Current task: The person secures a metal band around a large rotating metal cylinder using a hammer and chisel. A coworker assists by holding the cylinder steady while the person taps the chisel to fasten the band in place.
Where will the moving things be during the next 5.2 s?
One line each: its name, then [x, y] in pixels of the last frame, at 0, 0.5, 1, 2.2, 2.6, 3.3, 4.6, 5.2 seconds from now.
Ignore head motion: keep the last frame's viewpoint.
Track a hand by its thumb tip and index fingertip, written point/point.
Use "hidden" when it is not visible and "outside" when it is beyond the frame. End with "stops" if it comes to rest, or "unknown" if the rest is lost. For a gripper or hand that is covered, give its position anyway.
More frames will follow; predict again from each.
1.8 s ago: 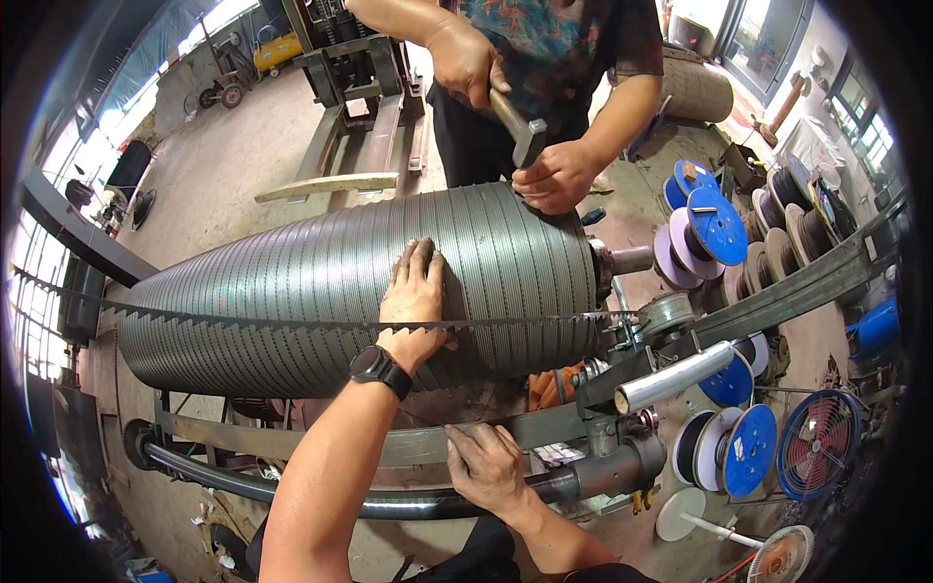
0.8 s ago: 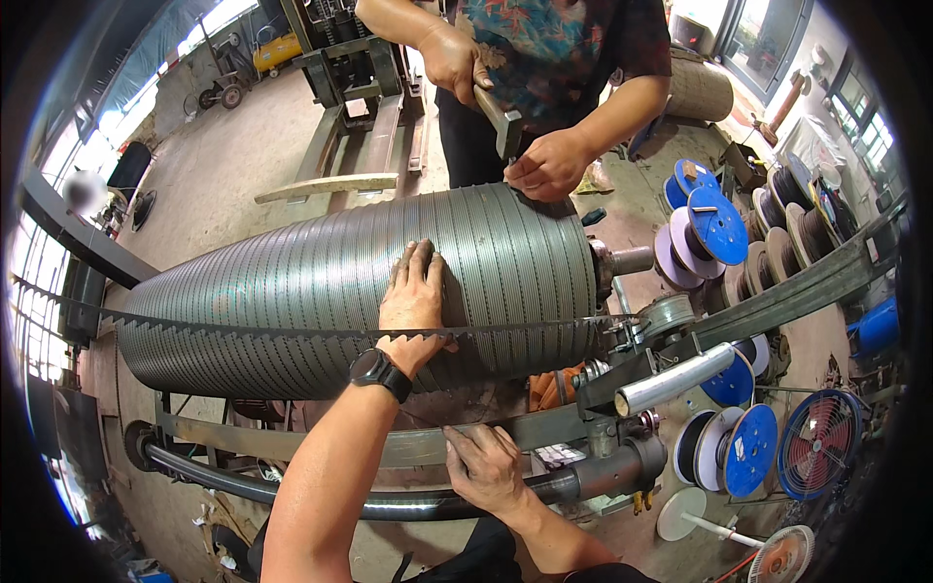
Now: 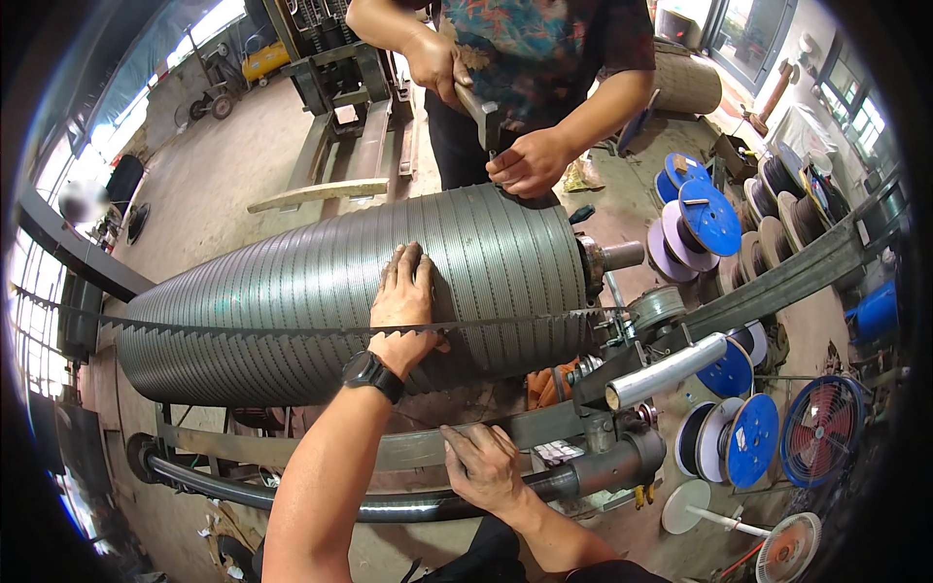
thin metal pick tool: [432, 426] [432, 426] [434, 426] [432, 426] [433, 426] [525, 356] [506, 308] [512, 345]
right hand: [451, 448]/[444, 428] [451, 451]/[444, 430] [452, 453]/[446, 433] [450, 452]/[443, 431] [450, 451]/[443, 431] [527, 380]/[530, 362] [503, 329]/[507, 321] [509, 372]/[513, 355]

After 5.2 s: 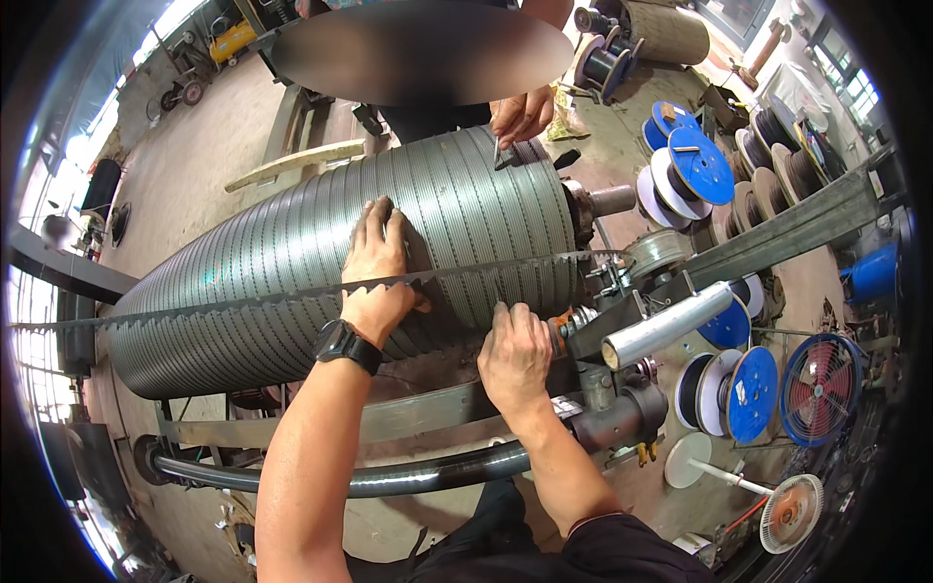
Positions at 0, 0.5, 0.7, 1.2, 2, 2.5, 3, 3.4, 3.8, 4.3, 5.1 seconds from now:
thin metal pick tool: [499, 299] [501, 329] [491, 326] [501, 304] [513, 286] [521, 261] [524, 257] [525, 243] [516, 239] [522, 241] [503, 300]
left hand: [417, 303]/[395, 210] [416, 304]/[395, 210] [416, 304]/[395, 211] [420, 309]/[397, 216] [419, 310]/[399, 229] stops
right hand: [498, 328]/[501, 309] [505, 357]/[505, 343] [498, 356]/[497, 336] [503, 331]/[504, 311] [521, 298]/[524, 284] [525, 284]/[530, 260] [527, 281]/[532, 259] [527, 276]/[533, 250] [523, 273]/[526, 250] [524, 278]/[527, 253] [508, 321]/[509, 298]

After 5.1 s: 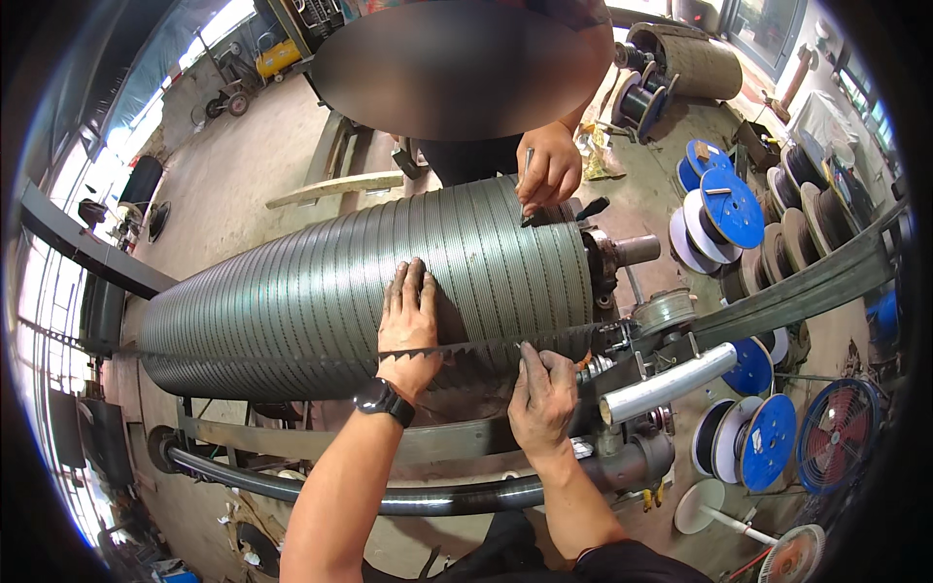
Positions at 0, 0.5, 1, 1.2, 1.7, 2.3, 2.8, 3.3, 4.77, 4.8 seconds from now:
thin metal pick tool: [519, 347] [507, 419] [524, 443] [534, 448] [514, 432] [535, 319] [525, 244] [525, 244] [520, 385] [519, 389]
right hand: [522, 367]/[524, 346] [524, 442]/[513, 420] [548, 470]/[541, 449] [553, 474]/[547, 452] [536, 449]/[531, 431] [541, 335]/[546, 321] [531, 266]/[535, 254] [530, 262]/[532, 251] [526, 408]/[528, 392] [525, 413]/[527, 396]

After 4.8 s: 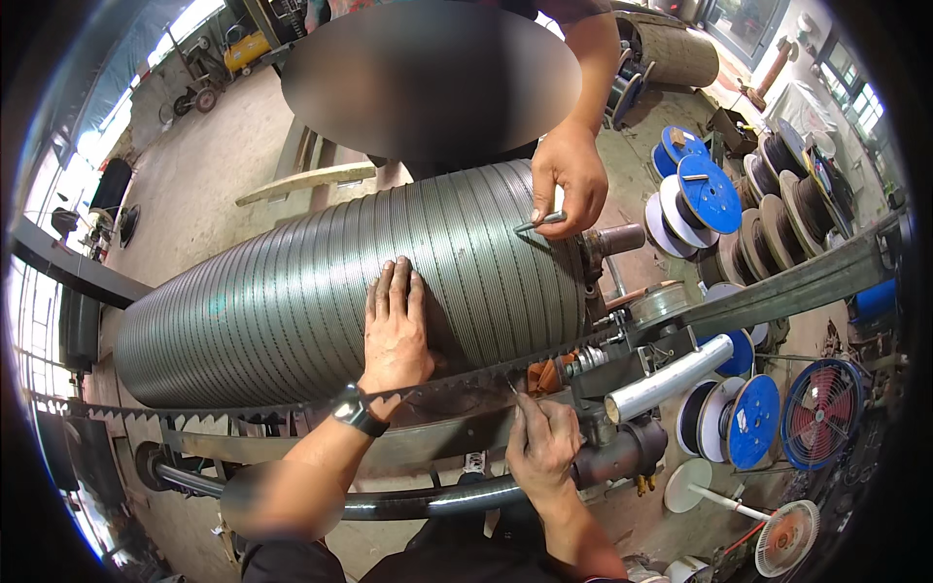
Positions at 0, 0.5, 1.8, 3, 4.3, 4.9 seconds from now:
thin metal pick tool: [513, 388] [510, 417] [510, 440] [490, 434] [486, 430] [482, 430]
right hand: [521, 411]/[523, 395] [524, 440]/[523, 425] [521, 458]/[518, 444] [510, 454]/[505, 441] [504, 450]/[498, 437] [502, 450]/[496, 436]

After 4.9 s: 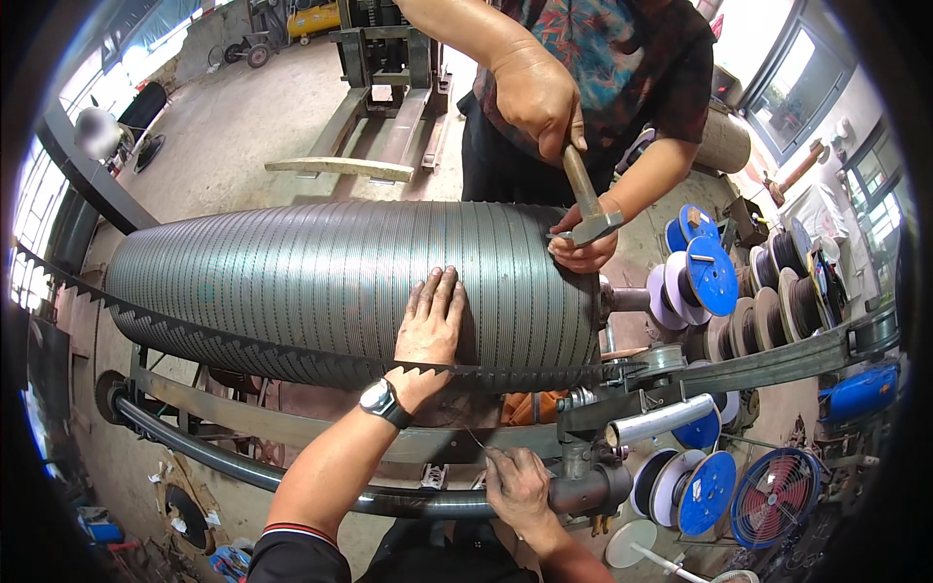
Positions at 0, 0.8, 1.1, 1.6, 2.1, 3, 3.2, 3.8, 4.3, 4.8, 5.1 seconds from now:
thin metal pick tool: [477, 442] [476, 442] [475, 441] [477, 440] [478, 441] [550, 257] stops
right hand: [490, 463]/[490, 449] [490, 464]/[489, 450] [490, 464]/[488, 449] [491, 464]/[489, 448] [492, 462]/[491, 447] [557, 272]/[558, 272] [556, 271]/[557, 270] [554, 266]/[555, 262] stops

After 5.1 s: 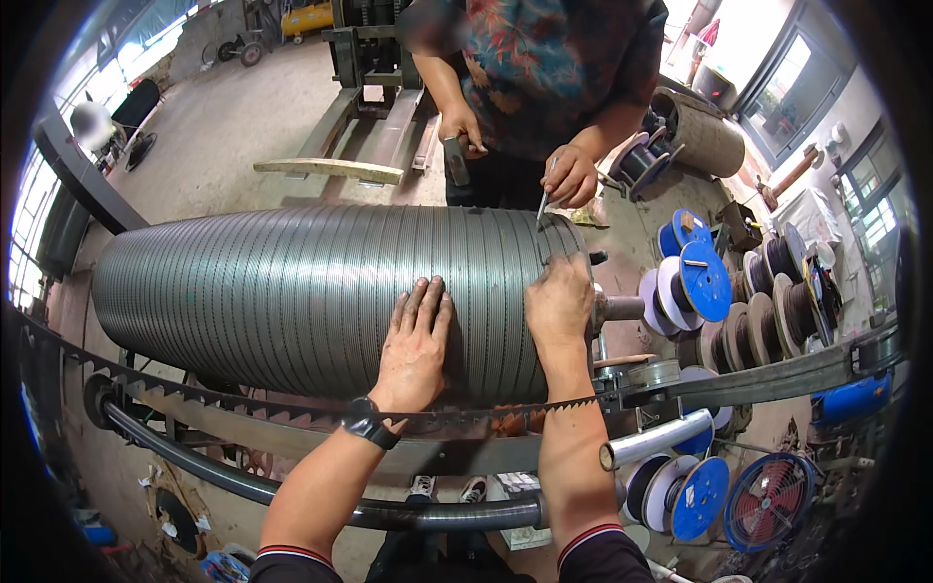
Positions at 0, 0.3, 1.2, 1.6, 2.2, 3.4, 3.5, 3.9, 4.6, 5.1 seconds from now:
thin metal pick tool: [544, 262] [544, 259] [543, 247] [543, 248] [545, 244] [495, 443] [502, 459] [507, 480] [497, 490] [496, 493]
right hand: [551, 275]/[550, 268] [550, 272]/[550, 267] [549, 261]/[549, 258] [549, 257]/[547, 254] [550, 252]/[547, 251] [505, 458]/[511, 446] [512, 477]/[520, 465] [517, 497]/[526, 488] [509, 504]/[518, 496] [507, 507]/[515, 499]

